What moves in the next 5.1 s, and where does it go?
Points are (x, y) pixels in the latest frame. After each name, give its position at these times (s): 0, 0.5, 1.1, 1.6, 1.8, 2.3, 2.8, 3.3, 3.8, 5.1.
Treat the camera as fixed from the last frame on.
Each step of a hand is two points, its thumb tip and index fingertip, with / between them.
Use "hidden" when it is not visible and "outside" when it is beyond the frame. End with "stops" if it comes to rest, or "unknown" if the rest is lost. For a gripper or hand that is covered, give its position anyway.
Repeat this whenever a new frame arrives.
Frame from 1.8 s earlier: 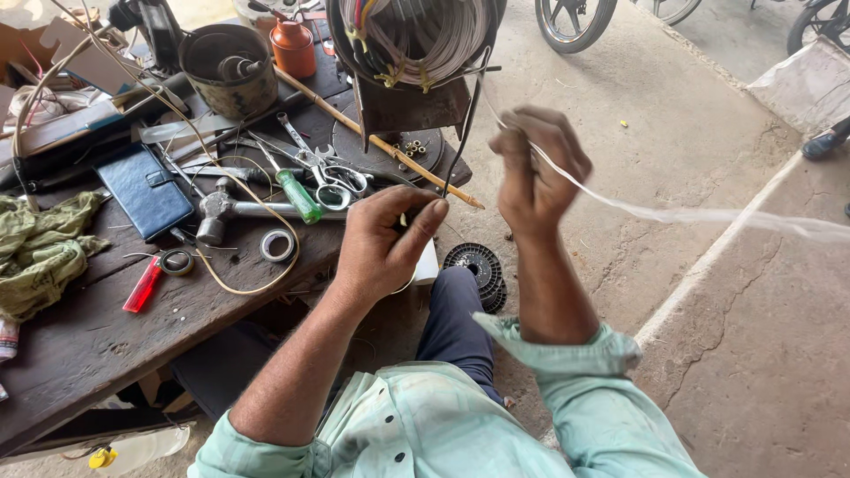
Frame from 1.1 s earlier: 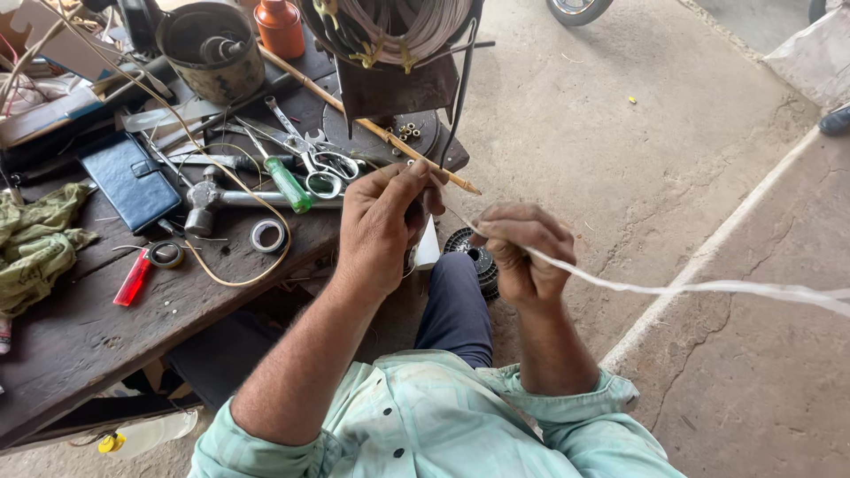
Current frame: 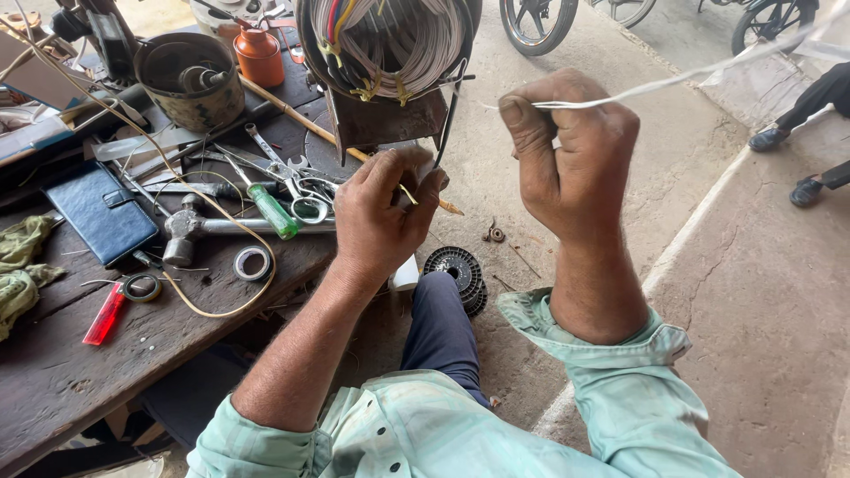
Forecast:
white twin wire: (604, 100) (634, 160) (568, 224) (587, 131) (552, 87) (466, 17) (577, 142) (557, 117) (566, 123) (532, 164)
short yellow insulation sleeve: (408, 194) (328, 138) (398, 96) (447, 66) (464, 60) hidden hidden hidden (418, 93) (415, 119)
wound motor stator on swivel stand: (388, 42) (387, 31) (388, 6) (385, 6) (386, 9) (383, 1) (385, 4) (387, 34) stops
left hand: (441, 170)/(429, 155) (457, 72)/(454, 54) (415, 58)/(428, 62) (401, 68)/(429, 54) (412, 60)/(431, 52) (407, 63)/(421, 43) (418, 55)/(429, 44) (454, 94)/(475, 120) (450, 75)/(477, 107) (457, 112)/(470, 104)
right hand: (509, 98)/(512, 112) (548, 138)/(542, 140) (481, 162)/(496, 156) (488, 126)/(495, 127) (480, 103)/(489, 103) (453, 58)/(463, 50) (475, 108)/(471, 104) (441, 102)/(447, 94) (469, 92)/(474, 85) (494, 129)/(485, 120)

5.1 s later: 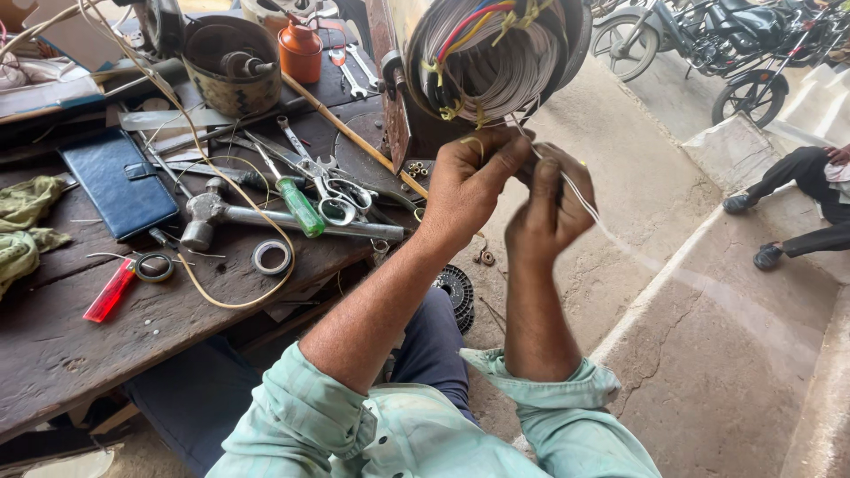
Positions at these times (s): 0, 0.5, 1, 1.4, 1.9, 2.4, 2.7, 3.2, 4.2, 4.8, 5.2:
white twin wire: (584, 203) (630, 281) (590, 305) (587, 316) (603, 235) (546, 122) (542, 115) (538, 102) (557, 114) (547, 114) (574, 173)
short yellow insulation sleeve: (474, 143) (450, 157) (423, 171) (449, 187) (527, 136) (485, 198) (471, 170) (506, 142) (523, 99) (524, 82) (522, 115)
wound motor stator on swivel stand: (494, 58) (494, 58) (494, 58) (494, 58) (483, 59) (463, 53) stops
left hand: (520, 144)/(528, 138) (505, 184)/(523, 184) (481, 185)/(491, 199) (499, 188)/(496, 193) (537, 118)/(511, 102) (513, 150)/(522, 141) (518, 129)/(521, 123) (539, 104)/(539, 104) (533, 96)/(565, 64) (523, 87)/(533, 70) (513, 87)/(531, 74)
right hand: (555, 165)/(545, 156) (574, 242)/(563, 229) (521, 248)/(518, 237) (518, 245)/(519, 236) (545, 213)/(536, 205) (502, 165)/(509, 122) (500, 156)/(501, 115) (490, 155)/(489, 125) (503, 129)/(487, 124) (497, 137)/(482, 135) (501, 158)/(482, 149)

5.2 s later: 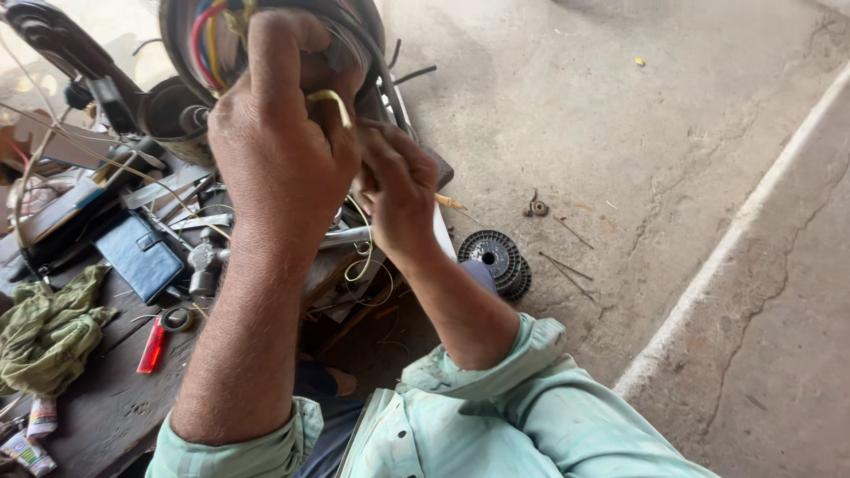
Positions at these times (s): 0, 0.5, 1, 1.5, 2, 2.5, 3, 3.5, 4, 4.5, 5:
white twin wire: (449, 136) (513, 209) (523, 274) (519, 321) (507, 338) (452, 346) (398, 325) (333, 280) (219, 252) (313, 309) (283, 276)
short yellow insulation sleeve: (336, 102) (298, 181) (273, 166) (322, 195) (337, 190) (286, 144) (334, 132) (313, 138) (293, 143) (273, 149) hidden
left hand: (319, 72)/(306, 59) (359, 169)/(355, 154) (364, 173)/(374, 180) (366, 163)/(390, 192) (373, 152)/(392, 160) (366, 122)/(398, 128) (382, 131)/(421, 149) (369, 120)/(391, 156) (346, 122)/(366, 158) (346, 130)/(353, 162) (354, 183)/(363, 188)
right hand: (376, 143)/(347, 142) (441, 205)/(417, 194) (420, 237)/(409, 229) (443, 255)/(433, 242) (428, 248)/(429, 236) (413, 298)/(406, 286) (372, 292)/(357, 277) (320, 268)/(298, 236) (253, 253)/(225, 209) (312, 293)/(296, 260) (287, 268)/(277, 217)

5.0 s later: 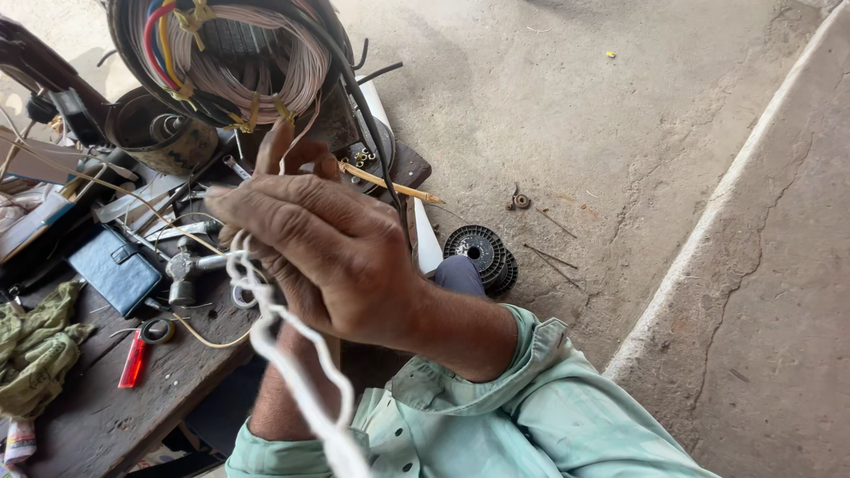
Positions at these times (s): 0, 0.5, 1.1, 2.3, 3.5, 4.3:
white twin wire: (246, 266) (109, 212) (79, 171) (323, 292) (500, 209) (465, 182)
short yellow insulation sleeve: hidden hidden hidden (234, 156) (292, 138) (318, 111)
left hand: (314, 174)/(325, 180) (306, 187)/(314, 181) (301, 156)/(306, 138) (315, 123)/(314, 127) (363, 107)/(376, 106) (341, 83)/(373, 75)
right hand: (245, 254)/(230, 204) (181, 205)/(145, 150) (167, 185)/(137, 123) (331, 265)/(299, 254) (388, 128)/(392, 119) (375, 109)/(385, 111)

